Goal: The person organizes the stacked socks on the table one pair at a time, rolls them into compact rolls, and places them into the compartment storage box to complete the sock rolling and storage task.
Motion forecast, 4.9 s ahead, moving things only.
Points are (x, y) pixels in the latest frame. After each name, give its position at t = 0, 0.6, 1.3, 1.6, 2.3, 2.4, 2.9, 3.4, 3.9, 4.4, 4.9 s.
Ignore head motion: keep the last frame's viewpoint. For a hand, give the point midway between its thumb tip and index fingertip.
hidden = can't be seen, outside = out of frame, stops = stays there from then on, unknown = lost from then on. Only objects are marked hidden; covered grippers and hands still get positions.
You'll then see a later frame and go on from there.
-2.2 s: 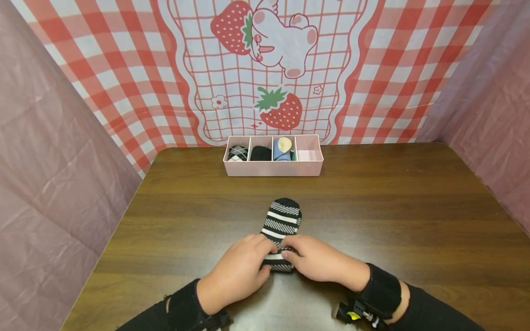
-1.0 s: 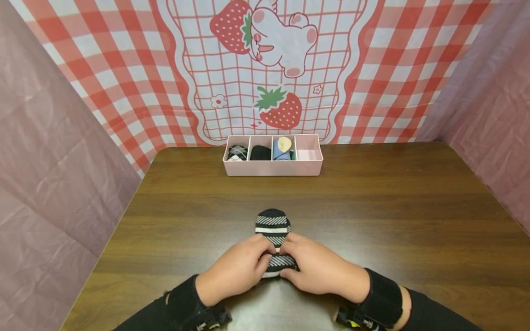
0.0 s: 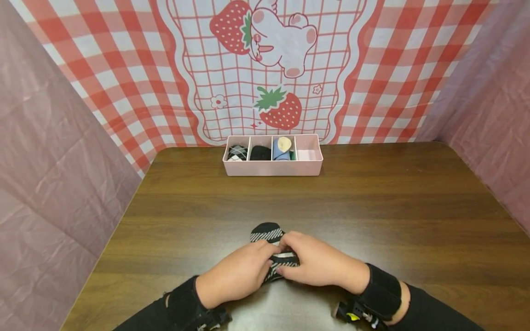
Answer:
black and white striped socks: (275, 252) (276, 256) (279, 255) (281, 255) (280, 256) (280, 256) (272, 268) (276, 263) (272, 258) (280, 278) (283, 264)

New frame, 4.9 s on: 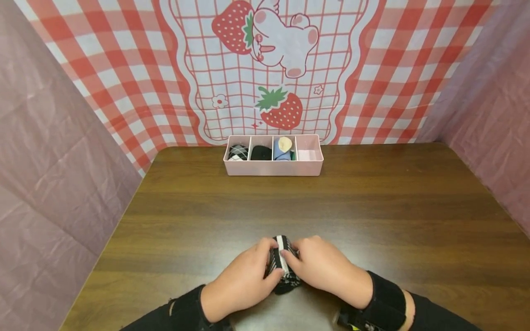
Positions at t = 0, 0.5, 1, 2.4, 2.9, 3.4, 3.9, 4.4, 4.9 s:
black and white striped socks: (283, 264) (284, 258) (287, 257) (287, 261) (288, 261) (289, 262) (289, 262) (288, 263) (305, 194)
left hand: (285, 257) (289, 261) (290, 261) (261, 182) (235, 139) (234, 148) stops
right hand: (292, 258) (291, 251) (290, 251) (290, 252) (289, 252) (289, 253) (290, 253) (291, 254) (308, 188)

